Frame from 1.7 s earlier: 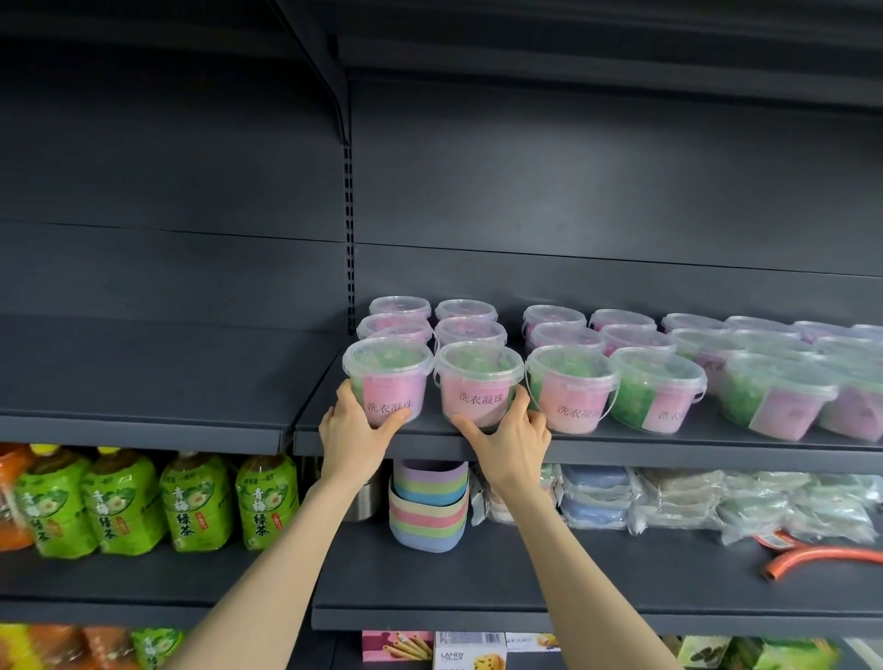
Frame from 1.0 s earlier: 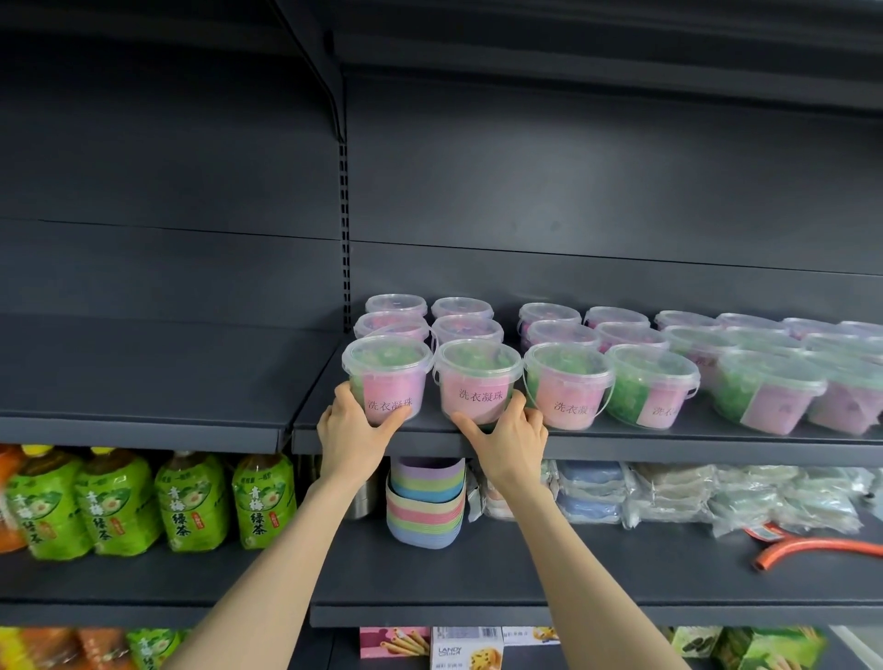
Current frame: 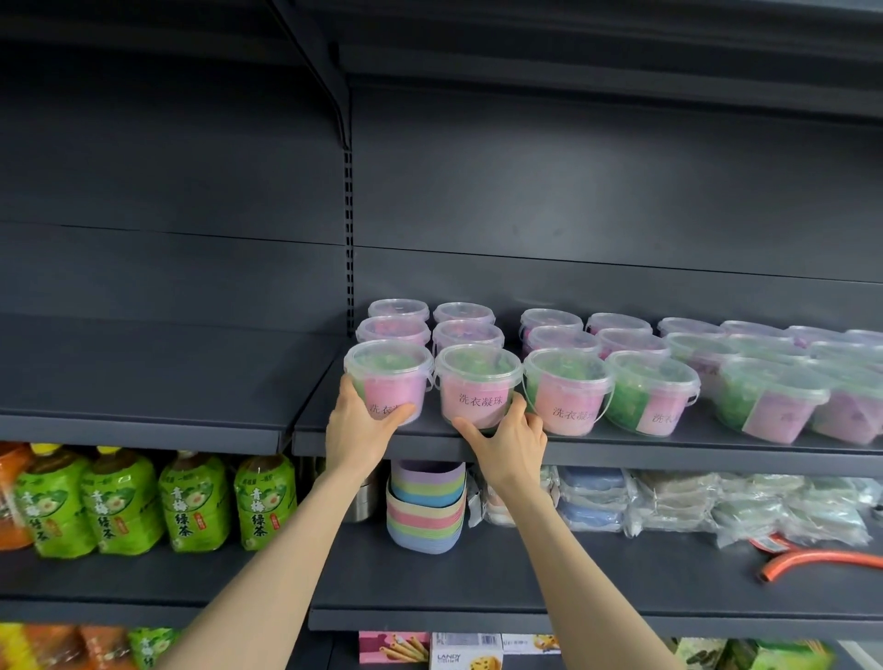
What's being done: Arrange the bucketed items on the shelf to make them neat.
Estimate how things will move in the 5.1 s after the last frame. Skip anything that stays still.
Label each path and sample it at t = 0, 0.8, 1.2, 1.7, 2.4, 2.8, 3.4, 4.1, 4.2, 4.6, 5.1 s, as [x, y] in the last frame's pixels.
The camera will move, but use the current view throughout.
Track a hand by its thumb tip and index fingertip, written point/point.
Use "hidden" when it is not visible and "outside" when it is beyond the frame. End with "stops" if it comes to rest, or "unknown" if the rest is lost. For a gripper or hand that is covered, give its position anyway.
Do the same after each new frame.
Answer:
left hand: [411, 405]/[351, 367] [389, 436]/[367, 417] [517, 411]/[513, 410] [589, 411]/[584, 376] [598, 417]/[522, 383] [598, 421]/[521, 389] [583, 442]/[562, 436] [597, 330]/[578, 323] [591, 336]/[567, 326] [588, 337]/[551, 338] [571, 336]/[535, 334]
right hand: [458, 413]/[515, 390] [492, 427]/[506, 422] [623, 397]/[619, 400] [659, 402]/[660, 370] [627, 420]/[701, 377] [632, 417]/[700, 380] [675, 431]/[711, 389] [641, 329]/[641, 333] [627, 329]/[634, 336] [599, 331]/[595, 337] [595, 337]/[589, 343]

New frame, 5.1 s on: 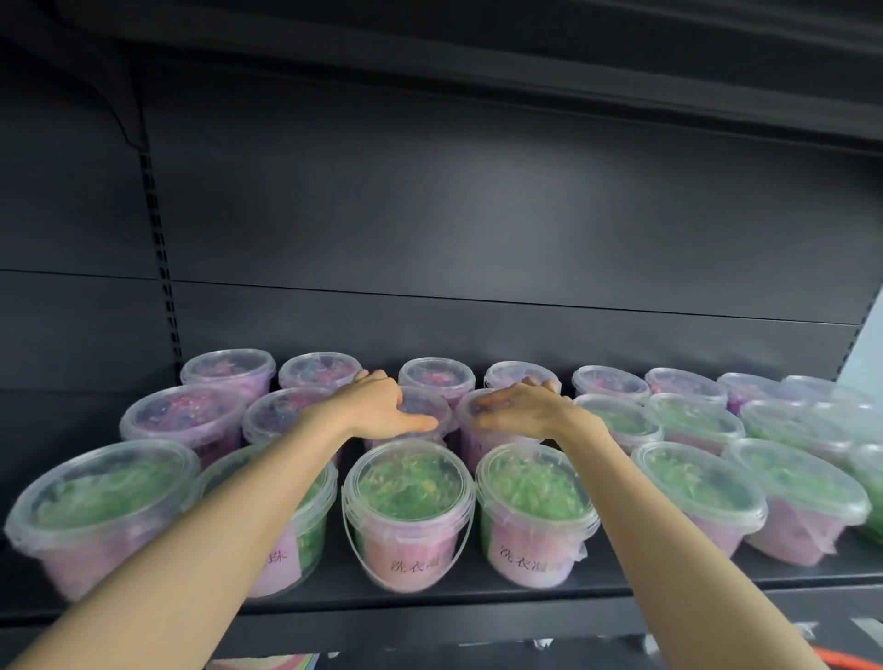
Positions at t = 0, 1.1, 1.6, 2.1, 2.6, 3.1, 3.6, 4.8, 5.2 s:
clear tub of pink and purple pods: [436, 377] [436, 377] [436, 377] [433, 376] [414, 374] [414, 374] [407, 374] stops
clear tub of pink and purple pods: [521, 374] [521, 374] [521, 374] [489, 377] [470, 377] [470, 378] [481, 377] stops
left hand: [436, 418]/[383, 418] [434, 422]/[425, 408] [443, 385]/[431, 385] [453, 380]/[429, 377] [432, 376]/[406, 379] [424, 380]/[413, 372] [441, 388]/[430, 387] [439, 532]/[430, 468] [449, 596]/[342, 536]
right hand: [469, 417]/[463, 425] [483, 427]/[474, 414] [488, 383]/[506, 395] [481, 369]/[485, 377] [460, 380]/[466, 378] [463, 376]/[468, 381] [474, 394]/[477, 393] [509, 539]/[509, 468] [497, 577]/[599, 495]

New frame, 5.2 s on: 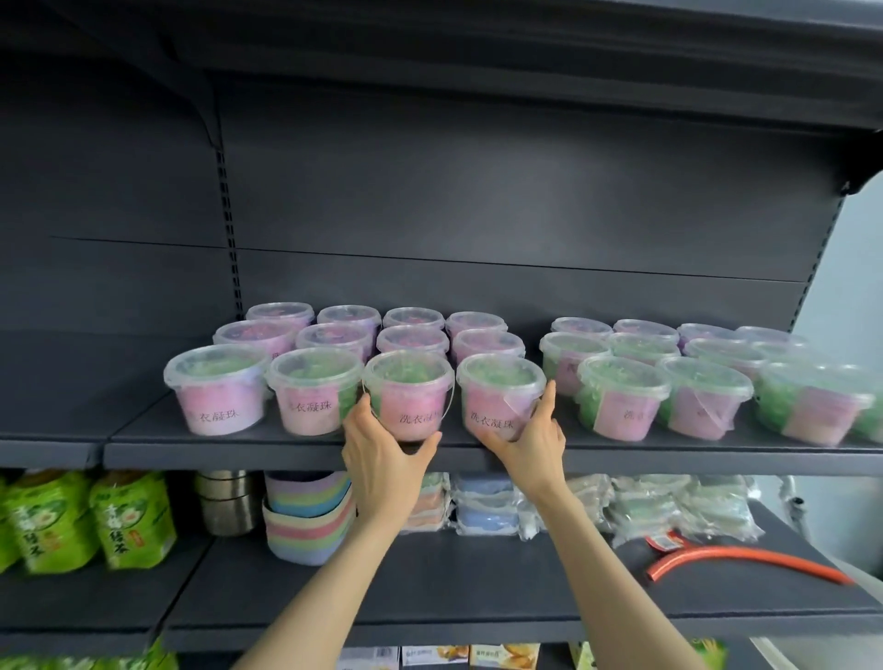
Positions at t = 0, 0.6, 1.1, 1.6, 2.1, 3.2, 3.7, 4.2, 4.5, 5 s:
clear tub of green pods with pink label: [622, 398] [622, 398] [622, 398] [622, 398] [604, 399] [578, 397] stops
clear tub of green pods with pink label: [705, 398] [705, 398] [705, 398] [705, 398] [677, 400] [659, 399] stops
left hand: [439, 434]/[368, 394] [427, 425]/[360, 400] [428, 470]/[423, 460] [627, 427]/[616, 402] [633, 423]/[605, 379] [611, 430]/[548, 406] [601, 454]/[565, 430] [632, 347]/[618, 353] [609, 336]/[588, 331] [600, 346]/[569, 335]
right hand: [472, 427]/[548, 380] [477, 428]/[527, 385] [540, 435]/[546, 422] [715, 415]/[709, 404] [688, 419]/[698, 383] [659, 426]/[695, 399] [687, 447]/[706, 410] [696, 350]/[686, 348] [649, 328]/[644, 323] [622, 334]/[625, 346]

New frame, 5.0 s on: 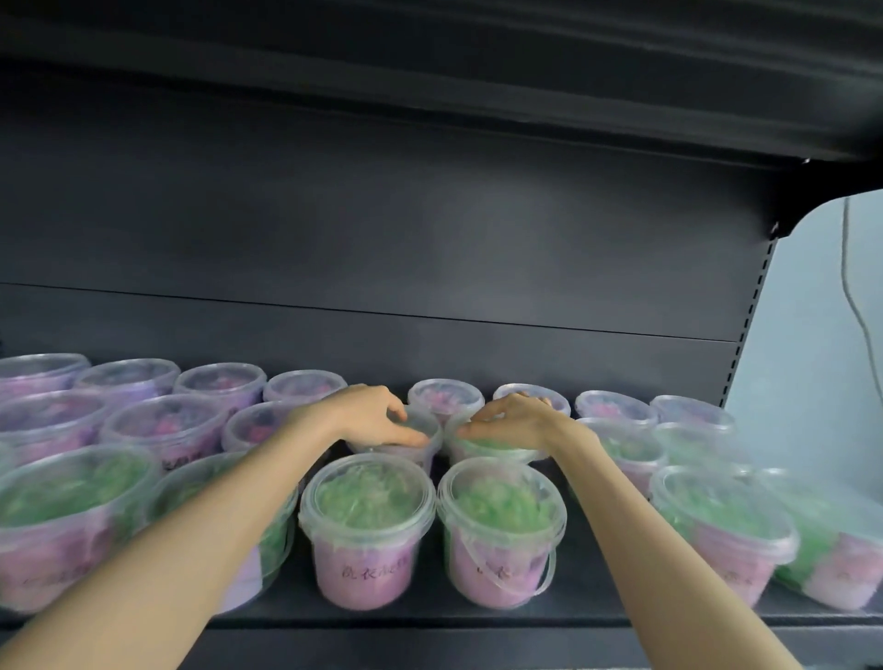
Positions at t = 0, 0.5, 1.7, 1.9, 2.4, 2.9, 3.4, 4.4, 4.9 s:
clear tub of green pods with pink label: [400, 435] [393, 435] [377, 443] stops
clear tub of pink and purple pods: [446, 398] [446, 398] [416, 396] [414, 396] [406, 394] [401, 394] [401, 394] [402, 391] [397, 397]
clear tub of pink and purple pods: [533, 397] [533, 397] [482, 399] [477, 398] [470, 396] [464, 396] [465, 398] [472, 399] [477, 368]
left hand: [428, 437]/[407, 413] [419, 436]/[399, 414] [429, 397]/[408, 387] [427, 397]/[406, 388] [419, 398]/[414, 386] [415, 397]/[412, 384] [409, 399]/[413, 387] [414, 398]/[412, 388] [433, 374]/[429, 346]
right hand: [463, 419]/[479, 432] [466, 431]/[476, 441] [463, 391]/[482, 403] [459, 393]/[475, 404] [459, 396]/[460, 398] [452, 397]/[449, 393] [453, 390]/[456, 392] [441, 394]/[479, 395] [465, 347]/[483, 339]

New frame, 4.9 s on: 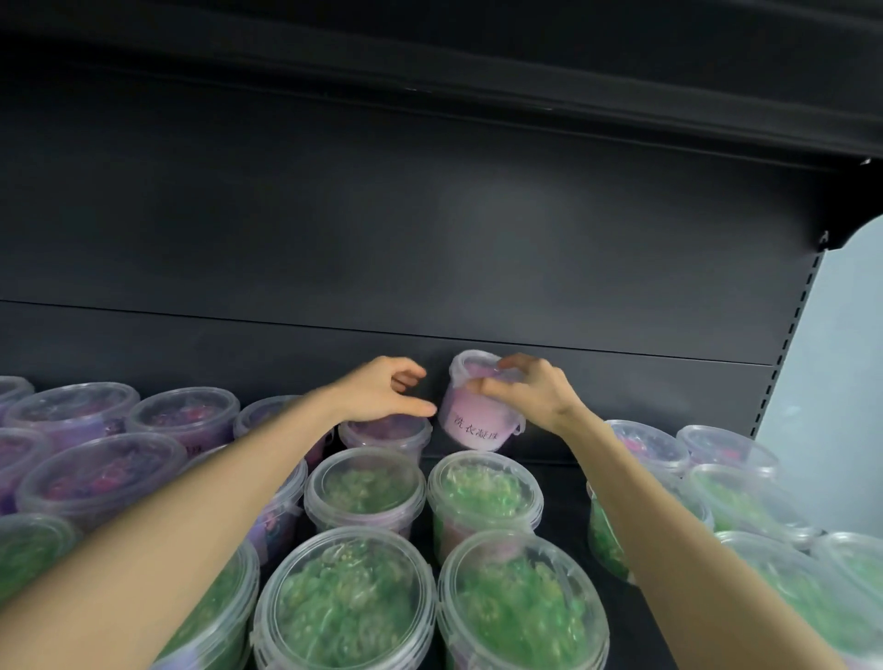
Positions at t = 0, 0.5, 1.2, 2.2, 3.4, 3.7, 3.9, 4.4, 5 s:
clear tub of green pods with pink label: [346, 615] [346, 615] [346, 615] [346, 615] [346, 615] [346, 615] [346, 615] [357, 595] [363, 550]
clear tub of green pods with pink label: [364, 493] [364, 493] [364, 493] [364, 493] [376, 499] [362, 512] stops
clear tub of pink and purple pods: [483, 401] [486, 384] [468, 429] stops
left hand: [432, 410]/[427, 373] [467, 402]/[452, 347] [407, 435]/[410, 419] [406, 432]/[395, 440] [404, 502]/[393, 497] [400, 514]/[396, 487] outside/[403, 581] outside outside/[261, 668]
right hand: [471, 381]/[489, 365] [486, 371]/[497, 353] [454, 424]/[471, 425] [461, 438]/[451, 435] [448, 511]/[454, 476] [452, 533]/[467, 496] [453, 662]/[468, 579] outside/[609, 595] outside/[597, 611]

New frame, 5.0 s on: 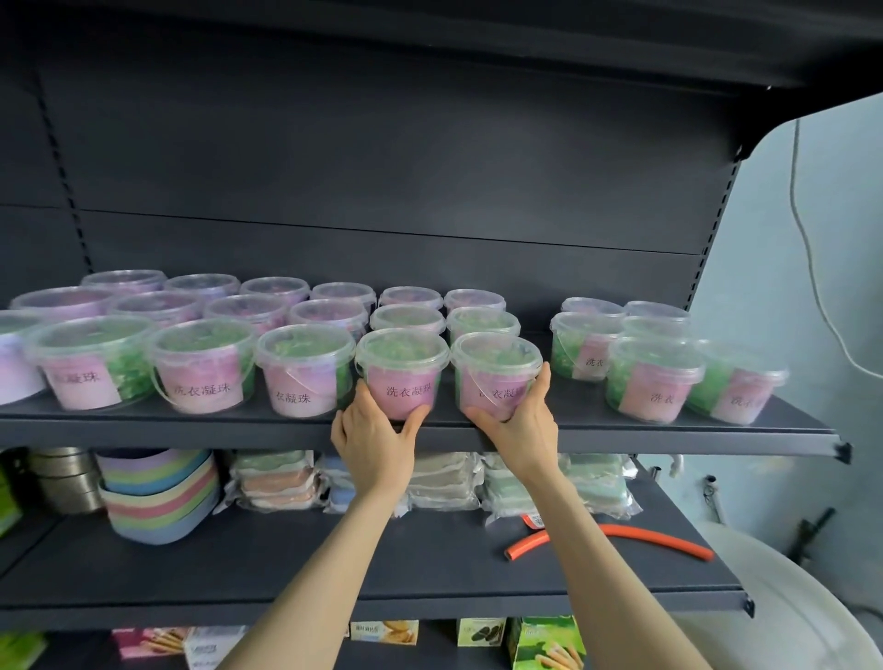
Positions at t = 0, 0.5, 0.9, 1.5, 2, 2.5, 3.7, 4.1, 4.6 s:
clear tub of green pods with pink label: [654, 378] [654, 378] [654, 378] [654, 378] [656, 377] [597, 383] [581, 379] stops
clear tub of green pods with pink label: [735, 384] [735, 384] [735, 384] [735, 384] [720, 381] [672, 384] stops
left hand: [422, 403]/[362, 384] [419, 400]/[352, 378] [402, 446]/[381, 423] [662, 460]/[653, 443] [696, 405]/[665, 359] [637, 416]/[566, 370] [611, 413]/[550, 390] [613, 416]/[558, 403] [598, 442]/[560, 421]
right hand: [466, 408]/[542, 359] [467, 407]/[529, 361] [506, 429]/[522, 411] [748, 445]/[735, 441] [732, 401]/[741, 363] [658, 412]/[740, 356] [662, 406]/[703, 379] [648, 408]/[698, 386] [676, 424]/[701, 401]

